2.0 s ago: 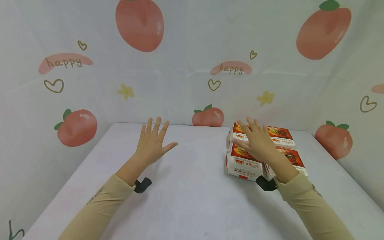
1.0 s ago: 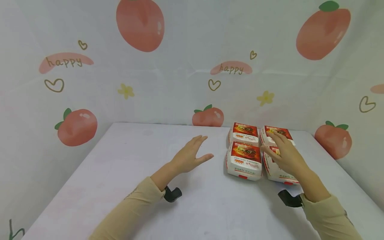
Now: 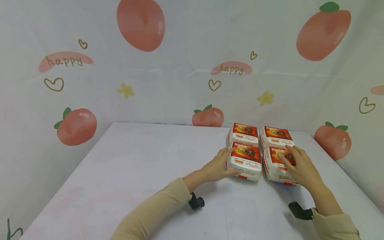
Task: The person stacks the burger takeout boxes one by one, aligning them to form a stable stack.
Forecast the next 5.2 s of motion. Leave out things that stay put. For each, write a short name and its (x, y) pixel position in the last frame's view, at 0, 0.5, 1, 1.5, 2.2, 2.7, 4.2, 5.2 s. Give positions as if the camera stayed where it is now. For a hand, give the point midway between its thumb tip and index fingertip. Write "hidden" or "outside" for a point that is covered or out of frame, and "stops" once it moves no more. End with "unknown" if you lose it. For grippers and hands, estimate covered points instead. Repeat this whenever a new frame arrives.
red and white burger box: (245, 161) (245, 161) (245, 161) (245, 161) (240, 159) (225, 156) (202, 158) (201, 158)
left hand: (236, 160) (243, 162) (241, 164) (240, 164) (234, 161) (219, 159) (191, 160) (188, 162)
right hand: (282, 152) (287, 153) (289, 155) (286, 156) (284, 157) (284, 157) (285, 157) (283, 163)

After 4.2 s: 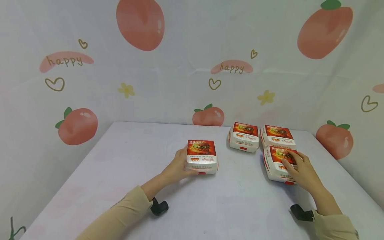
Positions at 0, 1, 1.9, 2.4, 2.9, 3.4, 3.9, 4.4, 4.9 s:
red and white burger box: (284, 165) (284, 164) (281, 157) (274, 152) (265, 148) (259, 146) (251, 144) (244, 143) (237, 143)
right hand: (285, 157) (284, 162) (282, 155) (274, 150) (265, 146) (259, 144) (252, 142) (245, 142) (239, 141)

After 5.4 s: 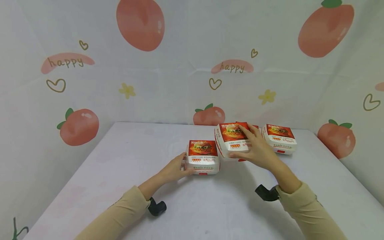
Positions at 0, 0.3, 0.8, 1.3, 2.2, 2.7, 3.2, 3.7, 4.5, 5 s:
red and white burger box: (233, 142) (229, 142) (221, 143) (217, 144) (211, 145) (209, 145) (209, 144) (208, 144) (206, 145) (205, 145)
right hand: (235, 140) (230, 140) (221, 143) (216, 144) (211, 143) (210, 143) (215, 139) (214, 141) stops

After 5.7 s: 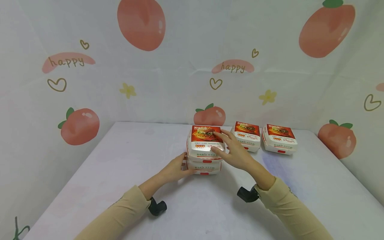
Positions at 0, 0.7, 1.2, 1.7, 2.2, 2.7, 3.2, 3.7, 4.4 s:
left hand: (193, 164) (192, 162) (186, 152) (190, 150) stops
right hand: (211, 141) (212, 141) (222, 138) (241, 135) (262, 133) (284, 136) (288, 142) (285, 142) (283, 142)

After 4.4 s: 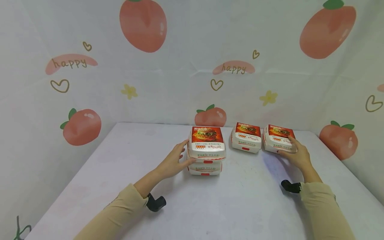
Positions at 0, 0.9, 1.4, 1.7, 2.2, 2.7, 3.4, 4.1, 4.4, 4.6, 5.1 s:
red and white burger box: (280, 140) (281, 136) (282, 135) (282, 134) (282, 132) (278, 128) (269, 124) (263, 122) (260, 121) (257, 120) (251, 119)
right hand: (284, 143) (287, 140) (288, 139) (288, 138) (287, 136) (284, 134) (277, 130) (271, 128) (267, 127) (265, 127) (259, 126)

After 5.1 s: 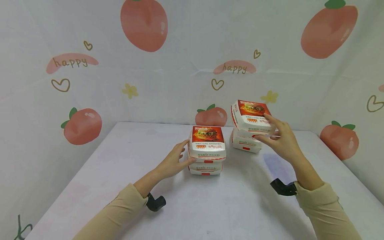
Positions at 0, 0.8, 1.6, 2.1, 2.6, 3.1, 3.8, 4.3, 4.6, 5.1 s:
red and white burger box: (252, 119) (242, 120) (231, 121) (225, 123) (219, 125) (215, 128) (212, 128) (210, 128) stops
right hand: (260, 125) (249, 126) (239, 127) (233, 129) (227, 131) (222, 133) (219, 134) (217, 135) stops

